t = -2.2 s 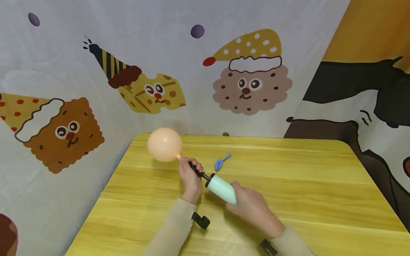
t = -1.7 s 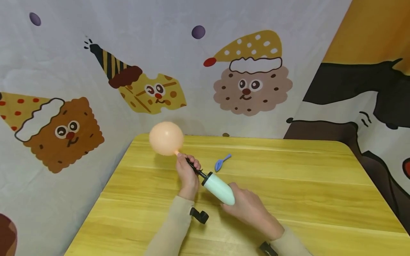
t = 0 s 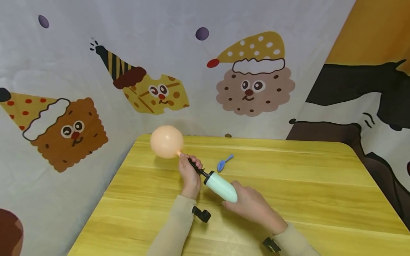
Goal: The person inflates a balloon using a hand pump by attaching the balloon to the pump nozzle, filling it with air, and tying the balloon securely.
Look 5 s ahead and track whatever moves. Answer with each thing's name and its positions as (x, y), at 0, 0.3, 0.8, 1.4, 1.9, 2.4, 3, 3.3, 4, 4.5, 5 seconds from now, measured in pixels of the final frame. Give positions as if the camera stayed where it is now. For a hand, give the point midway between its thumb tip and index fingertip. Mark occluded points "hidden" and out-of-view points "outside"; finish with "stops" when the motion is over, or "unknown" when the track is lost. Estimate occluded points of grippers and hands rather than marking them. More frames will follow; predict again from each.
peach balloon: (167, 142) (150, 142) (159, 148) (169, 148) (149, 142) (163, 141) (170, 142) (153, 142) (167, 144) (166, 144) (147, 144)
mint green hand pump: (217, 184) (231, 193) (226, 192) (216, 185) (228, 195) (223, 190) (218, 186) (228, 193) (221, 188) (214, 185) (228, 195)
left hand: (185, 155) (170, 154) (181, 159) (191, 161) (170, 154) (186, 157) (189, 158) (173, 154) (188, 160) (186, 160) (169, 155)
right hand: (228, 199) (240, 206) (236, 205) (226, 199) (238, 206) (233, 202) (226, 200) (237, 206) (230, 201) (224, 199) (236, 207)

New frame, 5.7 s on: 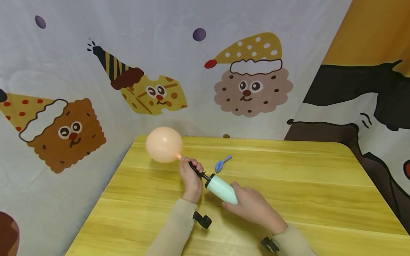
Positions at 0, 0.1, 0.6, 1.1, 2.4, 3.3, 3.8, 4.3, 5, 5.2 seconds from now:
peach balloon: (164, 144) (168, 144) (156, 144) (149, 146) (150, 146) (164, 147) (166, 143) (143, 148) (166, 146) (166, 144)
mint green hand pump: (218, 187) (217, 186) (220, 191) (230, 197) (221, 191) (217, 190) (214, 186) (228, 196) (214, 186) (212, 186)
left hand: (187, 159) (189, 160) (179, 156) (169, 157) (172, 157) (186, 162) (184, 159) (166, 156) (189, 162) (187, 160)
right hand: (227, 199) (226, 198) (229, 203) (238, 209) (230, 204) (226, 202) (223, 199) (237, 209) (222, 198) (220, 198)

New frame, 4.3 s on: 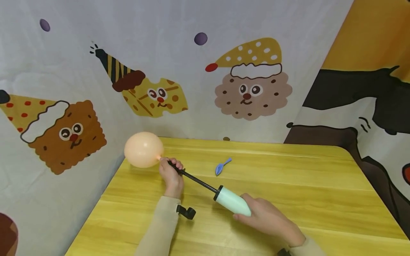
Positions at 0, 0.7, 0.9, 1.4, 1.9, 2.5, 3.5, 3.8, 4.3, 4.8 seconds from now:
peach balloon: (143, 149) (167, 148) (166, 146) (148, 147) (158, 147) (171, 150) (182, 136) (196, 136) (222, 145) (220, 144)
mint green hand pump: (228, 198) (214, 188) (212, 188) (229, 203) (218, 195) (217, 192) (268, 180) (303, 179) (309, 183) (303, 184)
left hand: (167, 158) (189, 164) (187, 162) (168, 158) (181, 163) (192, 166) (188, 161) (197, 166) (205, 170) (208, 172)
right hand: (237, 212) (222, 201) (220, 201) (237, 215) (227, 208) (225, 204) (275, 190) (313, 191) (317, 194) (306, 183)

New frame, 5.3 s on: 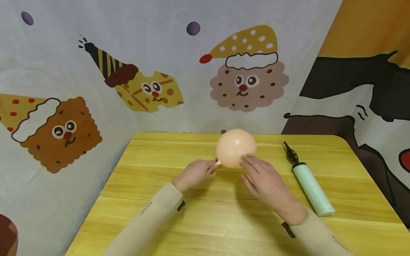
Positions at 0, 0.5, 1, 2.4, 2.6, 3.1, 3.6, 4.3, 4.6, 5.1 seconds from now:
peach balloon: (236, 148) (242, 160) (253, 170) (255, 190) (255, 193) (236, 195) (221, 200) (199, 189) (198, 182) (194, 176)
left hand: (216, 172) (223, 179) (221, 179) (219, 175) (221, 174) (226, 164) (234, 179) (221, 177) (221, 170) (219, 178)
right hand: (242, 169) (226, 174) (230, 174) (232, 181) (232, 180) (227, 170) (229, 166) (235, 160) (232, 164) (230, 169)

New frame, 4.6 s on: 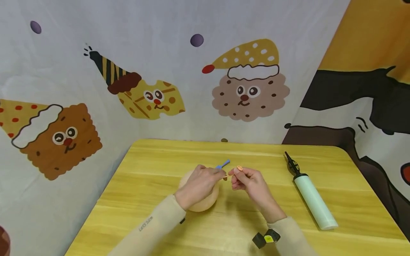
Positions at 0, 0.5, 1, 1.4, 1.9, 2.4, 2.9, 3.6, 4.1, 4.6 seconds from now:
peach balloon: (199, 191) (195, 185) (194, 185) (193, 183) (193, 184) (192, 184) (191, 184) (192, 173) (186, 170) (183, 175)
left hand: (222, 179) (220, 187) (221, 185) (219, 184) (220, 187) (217, 185) (217, 187) (218, 176) (209, 172) (208, 178)
right hand: (233, 173) (231, 178) (227, 182) (227, 179) (230, 190) (230, 190) (227, 189) (233, 185) (237, 188) (229, 190)

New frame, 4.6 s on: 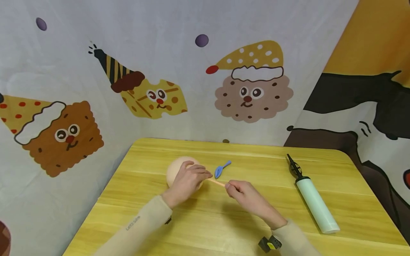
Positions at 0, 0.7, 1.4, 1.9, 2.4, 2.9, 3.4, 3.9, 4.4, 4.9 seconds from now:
peach balloon: (185, 176) (188, 177) (183, 164) (188, 188) (201, 218) (209, 213) (216, 195) (206, 184) (203, 180) (206, 182)
left hand: (210, 179) (212, 182) (206, 171) (214, 182) (221, 188) (218, 162) (218, 156) (227, 168) (228, 172) (229, 171)
right hand: (231, 192) (238, 190) (250, 198) (248, 167) (242, 160) (239, 165) (232, 179) (228, 179) stops

